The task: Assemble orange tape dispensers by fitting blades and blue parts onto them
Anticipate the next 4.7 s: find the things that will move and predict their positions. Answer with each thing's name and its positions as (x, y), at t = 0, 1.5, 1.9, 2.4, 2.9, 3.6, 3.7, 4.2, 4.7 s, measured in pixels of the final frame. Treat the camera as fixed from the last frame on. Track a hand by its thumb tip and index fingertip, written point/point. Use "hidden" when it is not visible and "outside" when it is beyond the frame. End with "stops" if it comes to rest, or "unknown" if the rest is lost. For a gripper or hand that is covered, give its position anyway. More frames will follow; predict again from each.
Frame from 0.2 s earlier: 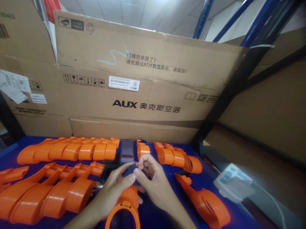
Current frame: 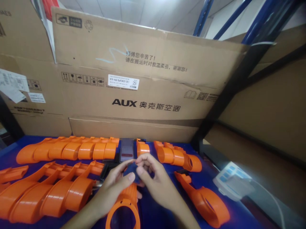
orange tape dispenser body: (124, 207) (131, 196) (141, 189) (140, 180) (135, 174) (127, 160) (127, 160) (125, 160) (137, 191)
small blue plastic flap: (130, 169) (118, 166) (122, 169) (121, 167) (122, 174) hidden hidden hidden hidden
blue plastic cover: hidden (137, 160) (146, 161) (141, 163) (140, 164) (136, 169) (136, 170) (135, 170) (129, 181)
left hand: (134, 170)/(137, 160) (121, 164)/(129, 154) (125, 168)/(124, 154) (127, 166)/(121, 151) (125, 173)/(117, 149) (124, 165)/(116, 152) (124, 166)/(116, 152) (123, 165)/(117, 152) (127, 186)/(126, 163)
right hand: (140, 161)/(140, 164) (138, 167)/(136, 155) (148, 161)/(143, 151) (142, 167)/(138, 155) (142, 171)/(141, 151) (137, 176)/(137, 158) (137, 177)/(137, 159) (136, 178)/(136, 159) (145, 172)/(135, 162)

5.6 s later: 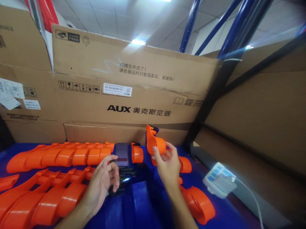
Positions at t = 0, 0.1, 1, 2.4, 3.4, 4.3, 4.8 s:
orange tape dispenser body: (155, 142) (153, 144) (146, 153) stops
orange tape dispenser body: (156, 155) (156, 155) (156, 155) (138, 155) (107, 166) (110, 178) (114, 189)
serrated metal blade: hidden hidden hidden hidden hidden (133, 163) (137, 155)
left hand: (107, 158)/(116, 157) (108, 159)/(116, 158) (111, 162)/(118, 163) (115, 162)/(114, 149) (103, 161)/(109, 152) (106, 165)/(111, 159) (120, 166)/(118, 160)
right hand: (155, 147)/(163, 142) (154, 147)/(161, 143) (162, 151)/(161, 146) (141, 165)/(151, 166) (124, 173)/(123, 176) (137, 159)/(141, 161) (137, 152)/(138, 154)

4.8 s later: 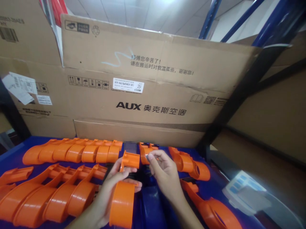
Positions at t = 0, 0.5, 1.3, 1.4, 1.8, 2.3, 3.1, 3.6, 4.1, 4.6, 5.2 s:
orange tape dispenser body: (123, 194) (126, 195) (125, 196) (125, 196) (129, 196) (126, 191) (128, 199) (117, 193) (118, 195) (125, 199) (127, 201)
serrated metal blade: (149, 158) (148, 157) (147, 157) (145, 158) (145, 158) (140, 154) (133, 157) (127, 153) (129, 154) (130, 157) (130, 158)
black plastic blade clip: hidden hidden hidden hidden hidden hidden hidden (141, 172) (140, 174) (143, 158) (135, 164)
left hand: (129, 169)/(127, 161) (131, 169)/(130, 161) (124, 163)/(128, 161) (123, 163)/(126, 163) (127, 163)/(129, 161) (121, 159)/(124, 159) (127, 163)/(130, 161) (121, 158)/(128, 164) (125, 164)/(122, 159) (129, 166)/(126, 156) (131, 170)/(128, 157)
right hand: (149, 155)/(149, 156) (148, 157)/(152, 148) (149, 156)/(153, 155) (148, 157)/(152, 157) (146, 158)/(150, 158) (149, 156)/(147, 154) (142, 163)/(138, 161) (143, 174)/(140, 167) (142, 175)/(140, 171) (151, 160)/(150, 157) (142, 165)/(141, 162)

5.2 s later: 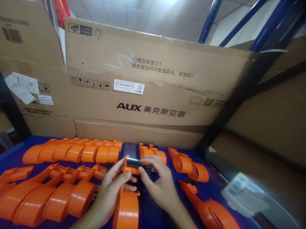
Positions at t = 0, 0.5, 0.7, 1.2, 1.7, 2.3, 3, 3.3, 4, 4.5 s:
black plastic blade clip: (134, 163) (129, 164) (128, 163) (128, 164) (128, 164) (129, 165) stops
small blue plastic flap: hidden hidden hidden hidden hidden hidden (146, 164) (140, 168) (136, 174) (136, 176)
left hand: (131, 170)/(128, 157) (132, 172)/(129, 160) (131, 170)/(128, 164) (132, 171)/(129, 164) (131, 171)/(128, 164) (132, 171)/(129, 164) (131, 168)/(128, 164) (131, 168)/(127, 162) (131, 169)/(128, 165) (133, 170)/(129, 162)
right hand: (142, 165)/(141, 162) (150, 158)/(146, 155) (152, 165)/(152, 170) (148, 176)/(147, 178) (151, 172)/(149, 172) (151, 173)/(147, 175) (145, 163)/(146, 163) (141, 169)/(143, 169) (138, 173)/(142, 182) (135, 177)/(140, 184)

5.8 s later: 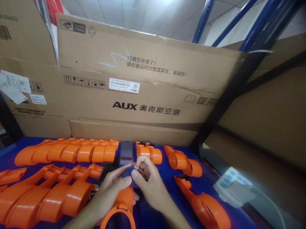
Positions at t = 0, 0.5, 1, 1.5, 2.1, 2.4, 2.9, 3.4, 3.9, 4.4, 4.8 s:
orange tape dispenser body: (120, 211) (108, 195) (108, 199) (127, 207) (130, 203) (132, 202) (133, 179) (133, 178) (124, 163) (123, 161) (132, 177)
small blue plastic flap: (128, 172) (103, 154) (105, 156) (121, 169) (119, 168) (118, 167) (121, 171) (120, 173) hidden hidden hidden
blue plastic cover: hidden hidden hidden (144, 169) (136, 166) (134, 161) (138, 164) (138, 167) (135, 172) (133, 173) (147, 174)
left hand: (133, 174)/(136, 164) (103, 153)/(118, 150) (103, 155)/(119, 151) (121, 168)/(129, 156) unknown
right hand: (132, 170)/(136, 167) (127, 191)/(135, 191) (132, 185)/(135, 190) (151, 160)/(153, 168) (142, 160)/(143, 169) (138, 165)/(139, 171) (140, 170)/(139, 159) (137, 172)/(137, 158) (132, 182)/(135, 159) (132, 182)/(134, 159) (147, 184)/(146, 153)

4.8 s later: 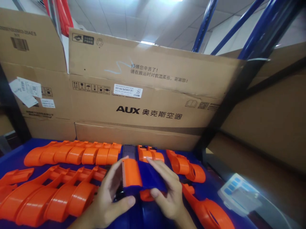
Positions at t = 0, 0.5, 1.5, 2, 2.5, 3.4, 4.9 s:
orange tape dispenser body: (136, 177) (134, 180) (173, 157) (170, 163) stops
orange tape dispenser body: (179, 163) (179, 163) hidden hidden hidden (122, 175) (106, 182)
blue plastic cover: (150, 177) (126, 157) hidden hidden hidden hidden hidden
left hand: (130, 190)/(123, 159) (123, 171)/(118, 158) (121, 168)/(126, 163) (121, 168)/(128, 169) (122, 168)/(128, 170) (117, 159)/(123, 159) (103, 152)/(118, 169)
right hand: (150, 186)/(148, 156) (148, 198)/(144, 160) (171, 152)/(177, 149) (182, 159)/(180, 153) unknown

